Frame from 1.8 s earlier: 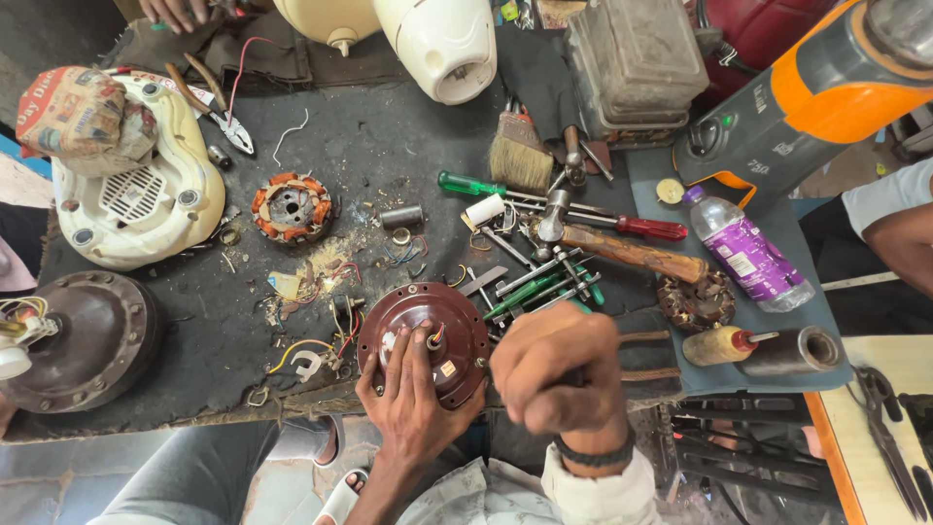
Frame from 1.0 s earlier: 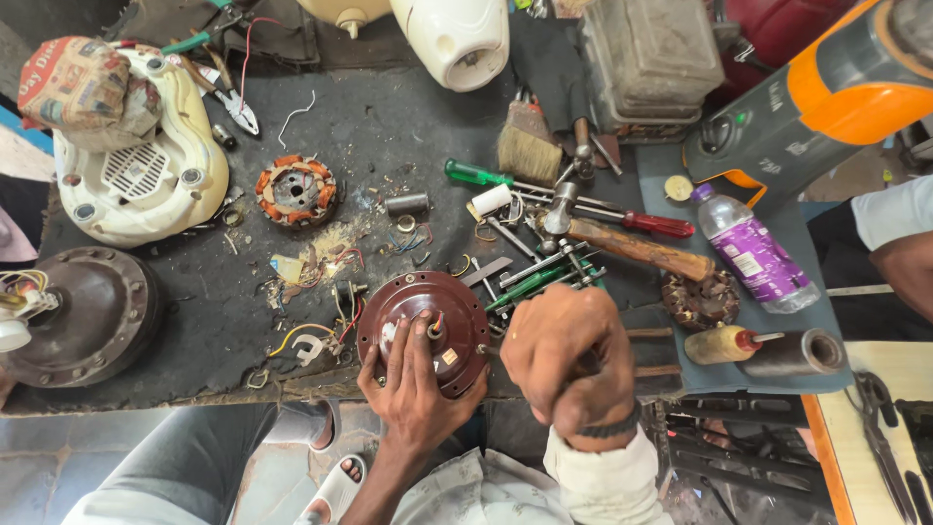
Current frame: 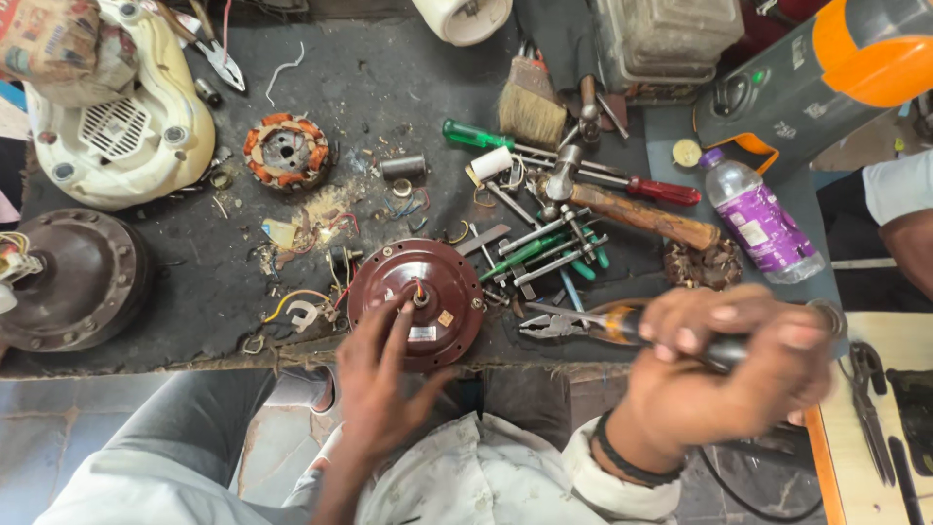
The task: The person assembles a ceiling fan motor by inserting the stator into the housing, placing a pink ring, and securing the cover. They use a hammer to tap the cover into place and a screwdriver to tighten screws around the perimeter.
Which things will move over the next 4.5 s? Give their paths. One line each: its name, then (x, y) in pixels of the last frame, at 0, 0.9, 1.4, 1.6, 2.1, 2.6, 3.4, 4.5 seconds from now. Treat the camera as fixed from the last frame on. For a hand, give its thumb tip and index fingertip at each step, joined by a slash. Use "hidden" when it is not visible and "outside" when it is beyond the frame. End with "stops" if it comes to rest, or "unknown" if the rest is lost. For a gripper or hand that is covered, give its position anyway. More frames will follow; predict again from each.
screwdriver with black and amber handle: (663, 332) (556, 312) (534, 272) (535, 256) (529, 265) (523, 275) (525, 321) (537, 273)
left hand: (451, 374)/(400, 310) (466, 340)/(442, 319) (415, 313)/(407, 268) (423, 309)/(431, 286) (437, 305)/(422, 288) (433, 303)/(424, 284) (437, 310)/(433, 291) (432, 309)/(438, 288)
right hand: (800, 325)/(731, 332) (633, 266)/(592, 289) (584, 209)/(557, 244) (588, 172)/(555, 202) (539, 260)/(524, 287) (566, 214)/(532, 220) (581, 359)/(556, 351) (570, 213)/(534, 246)

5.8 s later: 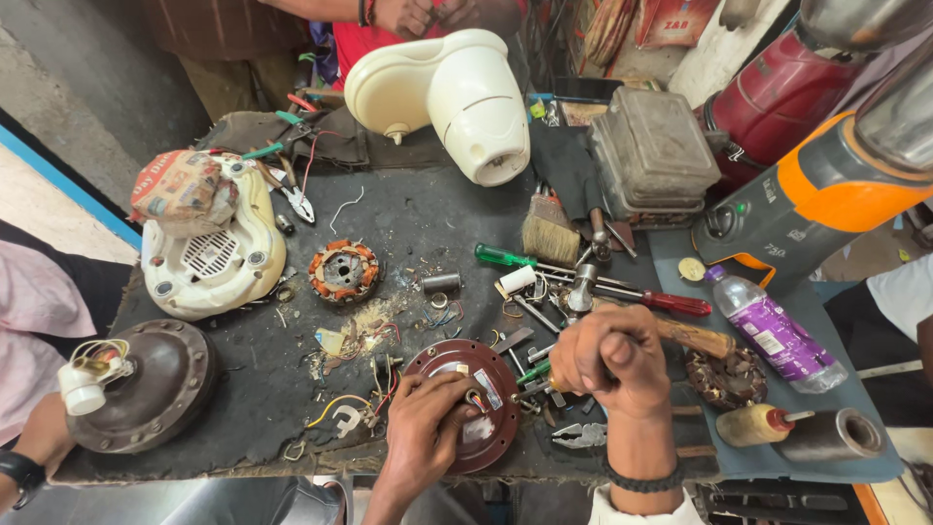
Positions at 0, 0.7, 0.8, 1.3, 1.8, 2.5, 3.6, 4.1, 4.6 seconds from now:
maroon ceiling fan motor housing: (458, 404) (458, 400) (452, 392) (449, 381) (452, 396) (452, 403) (452, 414) (462, 415) (464, 415)
screwdriver with black and amber handle: (569, 378) (577, 370) (575, 361) (560, 351) (562, 368) (550, 397) (532, 393) (651, 431) (648, 428)
right hand: (621, 346)/(596, 382) (634, 364)/(599, 389) (645, 361)/(605, 386) (636, 362)/(603, 382) (611, 313)/(588, 342) (587, 362)/(551, 376) (532, 342)/(518, 352) (735, 390)/(678, 422) (728, 376)/(678, 408)

